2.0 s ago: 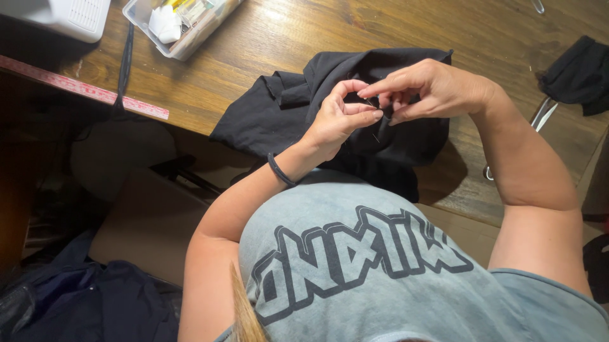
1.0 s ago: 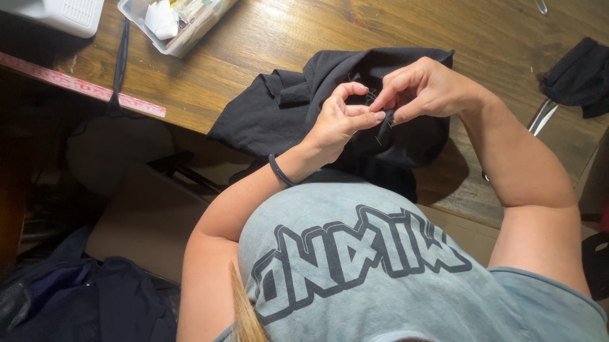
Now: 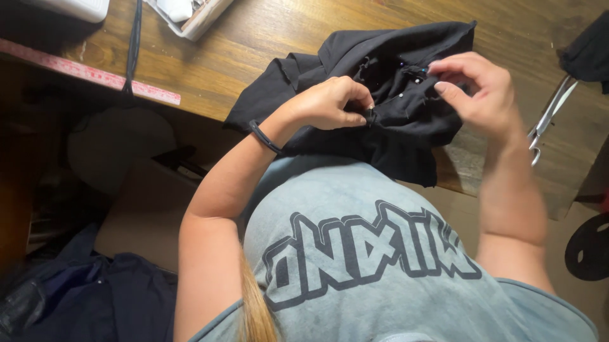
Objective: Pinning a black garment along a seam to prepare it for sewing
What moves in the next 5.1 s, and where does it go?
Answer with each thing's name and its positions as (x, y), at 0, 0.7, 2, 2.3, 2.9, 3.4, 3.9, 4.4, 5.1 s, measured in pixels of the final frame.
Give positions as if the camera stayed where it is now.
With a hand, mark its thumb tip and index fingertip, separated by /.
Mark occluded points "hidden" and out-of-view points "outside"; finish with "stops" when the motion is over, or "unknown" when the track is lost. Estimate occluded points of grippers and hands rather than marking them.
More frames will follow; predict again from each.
black garment: (366, 95) (370, 98) (373, 98) (370, 96) (376, 95) (375, 87) (360, 71) (369, 67) (360, 79)
left hand: (363, 124)/(368, 114) (397, 52)/(415, 91) (352, 90)/(339, 79) (345, 107)/(334, 85) (360, 83)/(369, 89) (384, 50)/(371, 49) (388, 14)/(378, 2) (371, 76)/(357, 47) (370, 94)/(372, 79)
right hand: (435, 89)/(436, 68) (359, 162)/(374, 107) (414, 118)/(419, 113) (410, 124)/(414, 116) (385, 128)/(388, 101) (395, 116)/(400, 93) (394, 80)/(397, 80) (399, 88)/(397, 76) (399, 92)/(394, 93)

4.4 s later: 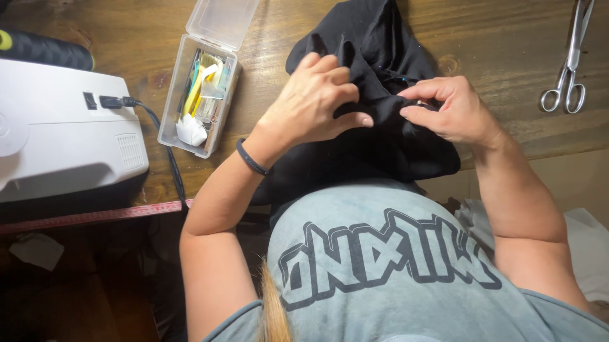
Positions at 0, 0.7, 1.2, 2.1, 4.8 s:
black garment: (366, 109) (363, 113) (364, 114) (360, 116) (364, 87)
left hand: (373, 123)/(349, 101) (378, 128)/(374, 112) (383, 135)/(393, 121) (381, 113)/(379, 107) (378, 103)/(373, 85)
right hand: (403, 110)/(395, 100) (404, 105)/(400, 107) (404, 104)/(399, 107) (413, 129)/(407, 106) outside

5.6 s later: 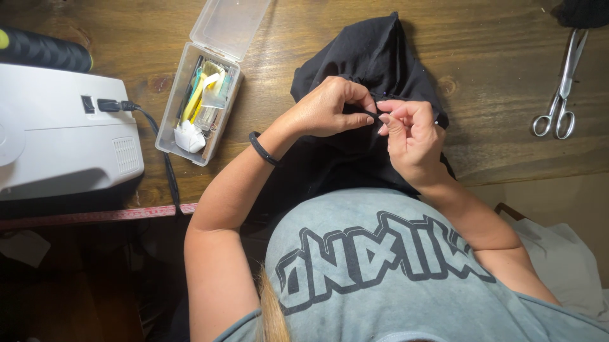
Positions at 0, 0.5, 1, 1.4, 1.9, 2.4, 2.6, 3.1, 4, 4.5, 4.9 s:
left hand: (372, 121)/(372, 116) (371, 119)/(375, 114) (375, 135)/(375, 119) (376, 135)/(379, 115) (362, 107)/(368, 102) (347, 97)/(358, 100) (362, 130)/(357, 115) (359, 129)/(358, 126) (370, 124)/(373, 107) (359, 110)/(363, 103) (362, 102)/(366, 100)
right hand: (387, 109)/(397, 117) (377, 120)/(387, 125) (383, 110)/(392, 113) (383, 106)/(387, 108) (383, 134)/(388, 115) (383, 123)/(389, 119) (385, 119)/(389, 118) (387, 117)/(387, 118) (393, 141)/(394, 117) (423, 122)/(416, 93) (386, 97)/(370, 128)

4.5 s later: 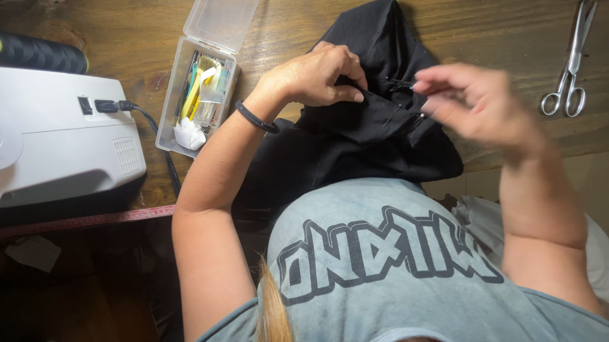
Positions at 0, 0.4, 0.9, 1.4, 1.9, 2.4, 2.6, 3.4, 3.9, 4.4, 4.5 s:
black garment: (360, 116) (360, 115) (354, 113) (355, 115) (370, 115) (374, 113) (374, 112) (364, 116) (350, 122) stops
left hand: (360, 100)/(364, 94) (363, 92)/(367, 90) (362, 94)/(367, 91) (363, 83)/(357, 71) (364, 103)/(364, 81) (345, 99)/(340, 95) (325, 102)/(319, 100) (320, 110)/(314, 106) (320, 106)/(319, 98) (328, 94)/(327, 87) (328, 93)/(326, 85)
right hand: (426, 108)/(418, 79) (386, 85)/(372, 118) (388, 87)/(380, 83) (377, 97)/(376, 100) (379, 97)/(376, 102) (444, 107)/(415, 79) (433, 106)/(414, 90) (420, 94)/(411, 81) (358, 106)/(340, 99) (376, 78)/(357, 75) (366, 85)/(344, 112)

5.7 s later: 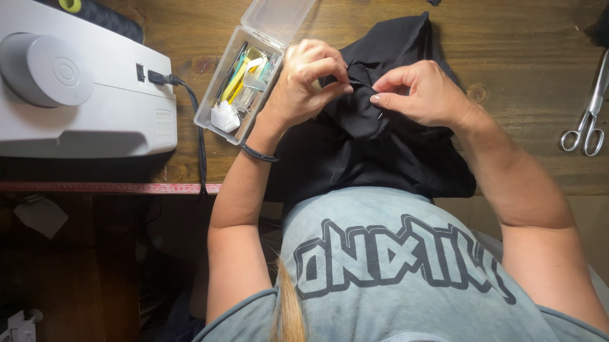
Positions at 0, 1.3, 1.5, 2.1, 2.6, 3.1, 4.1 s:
left hand: (354, 85)/(342, 83) (368, 86)/(356, 87) (366, 86)/(356, 83) (356, 102)/(359, 101) (370, 104)/(369, 101) stops
right hand: (373, 100)/(374, 96) (377, 103)/(379, 93) (378, 103)/(382, 96) (379, 105)/(379, 91) (377, 107)/(382, 88) stops

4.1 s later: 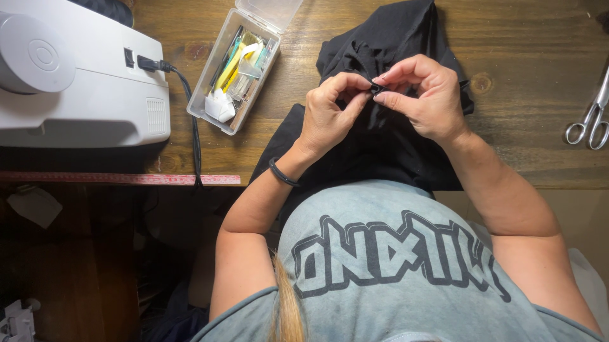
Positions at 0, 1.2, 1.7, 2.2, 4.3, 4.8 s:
black garment: (377, 110) (370, 109) (368, 109) (369, 108) (386, 98) (376, 104)
left hand: (367, 93)/(367, 88) (359, 62)/(358, 56) (369, 80)/(371, 71) (376, 72)/(373, 71) (366, 80)/(363, 75) (362, 80)/(362, 77)
right hand: (373, 97)/(386, 78) (373, 86)/(392, 72) (378, 87)/(400, 74) (379, 82)/(389, 73) unknown

